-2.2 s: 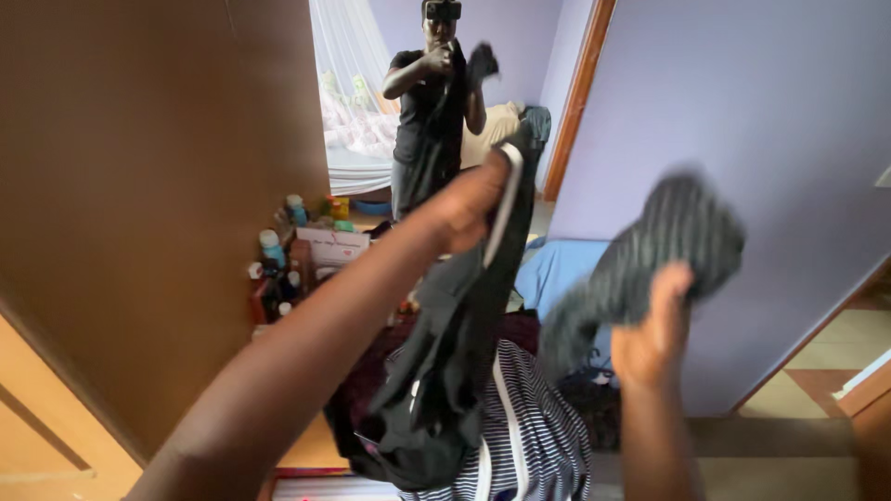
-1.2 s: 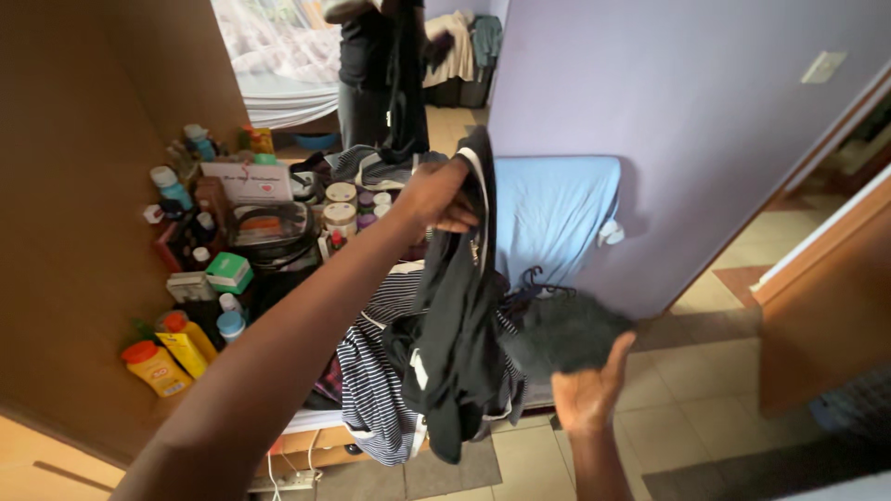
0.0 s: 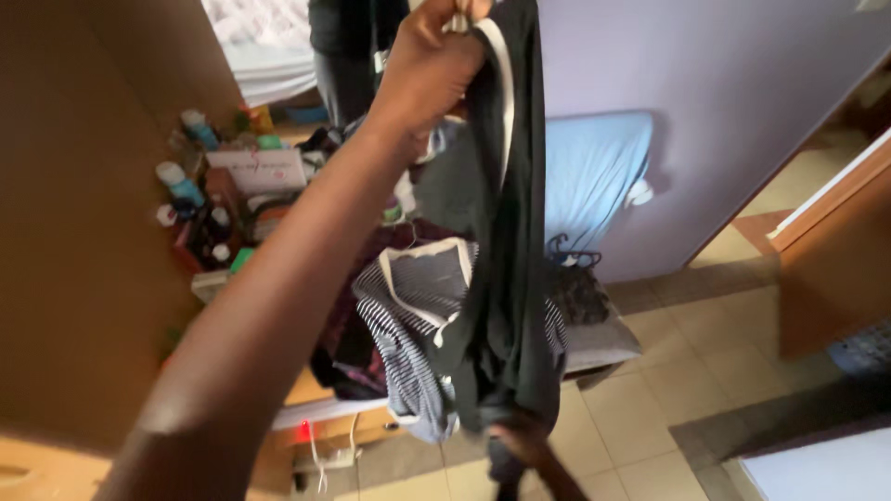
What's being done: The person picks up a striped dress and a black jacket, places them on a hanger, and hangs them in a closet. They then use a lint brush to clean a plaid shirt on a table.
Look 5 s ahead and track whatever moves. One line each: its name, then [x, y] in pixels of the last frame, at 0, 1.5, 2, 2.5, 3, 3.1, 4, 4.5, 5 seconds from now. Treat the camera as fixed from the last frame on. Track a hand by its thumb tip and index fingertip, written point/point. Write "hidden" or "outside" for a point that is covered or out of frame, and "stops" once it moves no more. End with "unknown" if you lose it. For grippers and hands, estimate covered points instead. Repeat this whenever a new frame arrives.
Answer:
black jacket with white zipper: [504, 257] [462, 332] [515, 322] [520, 308] [539, 346] [531, 336] [486, 316] [445, 317] [441, 307]
dark gray cloth: [507, 459] hidden [740, 231] [548, 449] [568, 432] [584, 424] [395, 290] [477, 251] [560, 266]
left hand: [476, 52]/[484, 44] [531, 173]/[525, 194] [568, 188]/[582, 182] [576, 178]/[580, 189] [636, 223]/[621, 225] [587, 203]/[569, 203] [367, 304]/[363, 304] [376, 298]/[372, 299] [345, 280]/[343, 285]
right hand: [490, 426]/[496, 410] [495, 342]/[501, 323] [615, 273]/[645, 249] [566, 419]/[546, 405] [545, 386]/[534, 369] [572, 370]/[559, 369] [420, 304]/[401, 282] [474, 263]/[473, 247] [560, 269]/[559, 254]

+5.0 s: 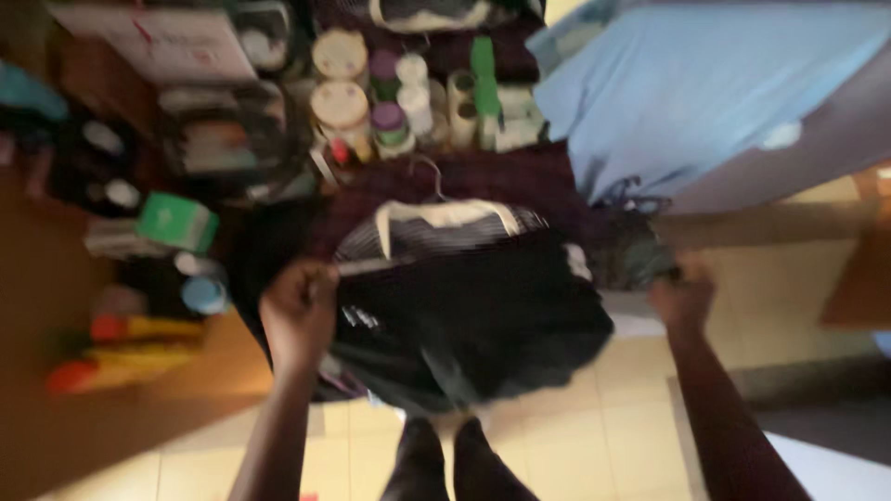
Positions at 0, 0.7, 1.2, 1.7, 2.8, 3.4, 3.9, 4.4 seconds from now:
black jacket with white zipper: [466, 327] [499, 363] [520, 399] [529, 324] [475, 309] [514, 380] [654, 328] outside
dark gray cloth: [640, 262] [636, 371] [705, 356] [621, 95] [546, 294] [552, 383] [835, 364] outside
left hand: [326, 268]/[323, 270] [408, 231]/[413, 224] [485, 358]/[465, 345] [429, 333]/[434, 336] [397, 301]/[406, 311] [484, 253]/[485, 228] [562, 143]/[573, 7] unknown
right hand: [638, 266]/[646, 244] [612, 335]/[632, 322] [768, 310]/[752, 308] outside [539, 322]/[554, 306] [527, 385]/[550, 357] [823, 343]/[849, 328] outside

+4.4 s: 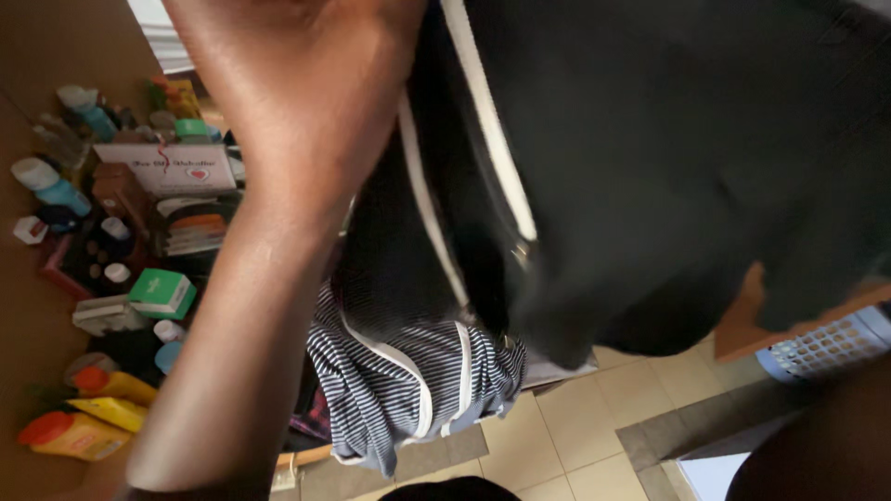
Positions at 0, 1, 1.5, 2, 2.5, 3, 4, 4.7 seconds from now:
black jacket with white zipper: [613, 181] [427, 341] [423, 356] [427, 341] [418, 330] [411, 353] [413, 319] [470, 286]
dark gray cloth: [821, 264] [483, 279] [410, 282] [482, 370] [451, 420] [392, 253] [425, 391] [572, 250]
left hand: outside [348, 261]/[344, 261] [365, 265]/[357, 263] [370, 255]/[366, 257] [334, 243]/[331, 244] [365, 290]/[352, 284] [367, 215]/[364, 215] [410, 208]/[420, 185]
right hand: [812, 173]/[827, 162] [384, 333]/[375, 317] [407, 289]/[421, 278] [461, 353]/[465, 338] [455, 427]/[447, 408] [382, 258]/[393, 259] [421, 395]/[428, 375] [557, 209]/[566, 207]

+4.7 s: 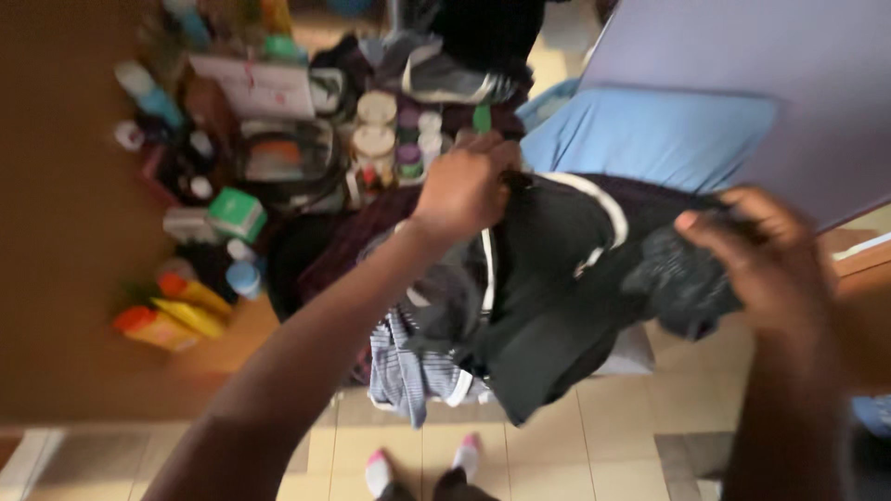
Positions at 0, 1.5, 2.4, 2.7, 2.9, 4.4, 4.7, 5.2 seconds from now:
black jacket with white zipper: [550, 292] [565, 287] [515, 325] [501, 321] [508, 325] [513, 338] [460, 375] [487, 379]
dark gray cloth: [689, 276] [844, 275] [451, 350] [442, 373] [439, 331] [436, 352] [505, 305] [540, 284]
left hand: [496, 188]/[513, 164] [590, 94]/[569, 29] [398, 442]/[364, 435] [377, 445]/[365, 447] [371, 437]/[372, 438] [412, 415]/[404, 421] [313, 421]/[308, 415] [476, 291]/[470, 285]
right hand: [683, 222]/[694, 220] [847, 186]/outside [454, 368]/[467, 341] [467, 367]/[440, 357] [439, 349]/[441, 332] [471, 348]/[450, 349] [514, 297]/[518, 281] [530, 286]/[550, 267]

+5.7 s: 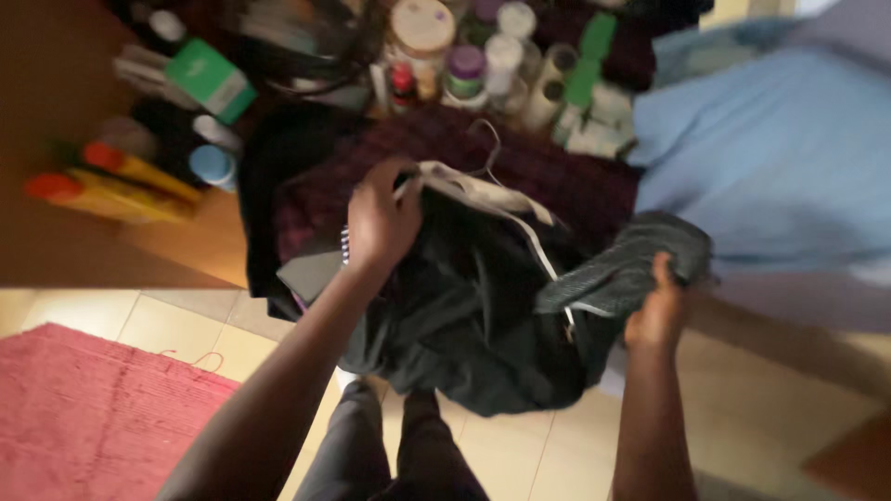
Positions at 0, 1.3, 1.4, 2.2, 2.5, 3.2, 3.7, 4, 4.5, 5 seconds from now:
black jacket with white zipper: [466, 306] [434, 329] [434, 329] [451, 374] [448, 455] outside outside outside outside outside
dark gray cloth: [633, 264] [232, 256] stops
striped dress with cream trim: [459, 188] [459, 188] [391, 239] [431, 254] [464, 320] outside outside outside outside outside
white wire hanger: [491, 156] [491, 156] [498, 182] [515, 188] [629, 290] outside outside outside outside outside
left hand: [425, 180]/[414, 168] [326, 251]/[327, 240] [377, 238]/[363, 217] [424, 392]/[429, 371] outside/[391, 464] outside/[427, 496] outside outside outside/[511, 487] outside
right hand: [661, 255]/[670, 246] [480, 235]/[482, 233] [537, 227]/[535, 222] [546, 244]/[558, 234] [624, 350]/[622, 350] outside outside outside outside outside

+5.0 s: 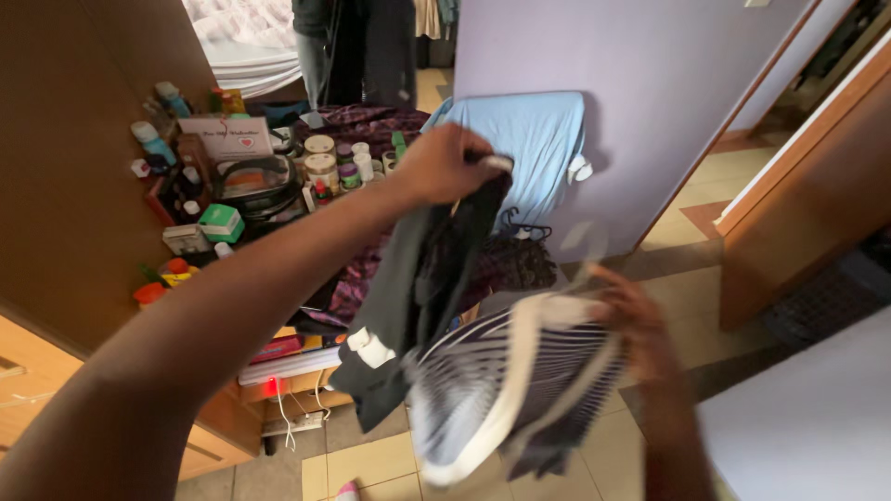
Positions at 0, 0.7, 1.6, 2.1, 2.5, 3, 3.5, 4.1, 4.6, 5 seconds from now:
black jacket with white zipper: [418, 292] [462, 267] [484, 281] [501, 275] [436, 340] [421, 325] [381, 316] [388, 351] [394, 324] [562, 285]
striped dress with cream trim: [508, 383] [464, 397] [590, 346] [579, 351] [556, 332] [548, 339] [502, 313] [520, 292] [515, 289] [502, 225]
white wire hanger: [585, 267] [559, 267] [614, 200] [645, 207] [602, 191] [583, 225] [530, 167] [512, 151] [497, 135] [472, 128]
left hand: [503, 170]/[486, 170] [405, 136]/[406, 126] [548, 359]/[533, 298] [431, 233]/[426, 230] [520, 268]/[505, 216] [541, 243]/[541, 227] [497, 185]/[492, 179] [486, 176]/[477, 174] [474, 160]/[461, 159] [462, 169]/[457, 164]
right hand: [599, 313]/[595, 275] [577, 298]/[575, 269] [629, 260]/[661, 273] [666, 267]/[699, 269] [631, 251]/[666, 270] [631, 250]/[652, 241] [603, 252]/[620, 253] [623, 221]/[630, 209] [604, 231]/[625, 243] [509, 251]/[534, 222]

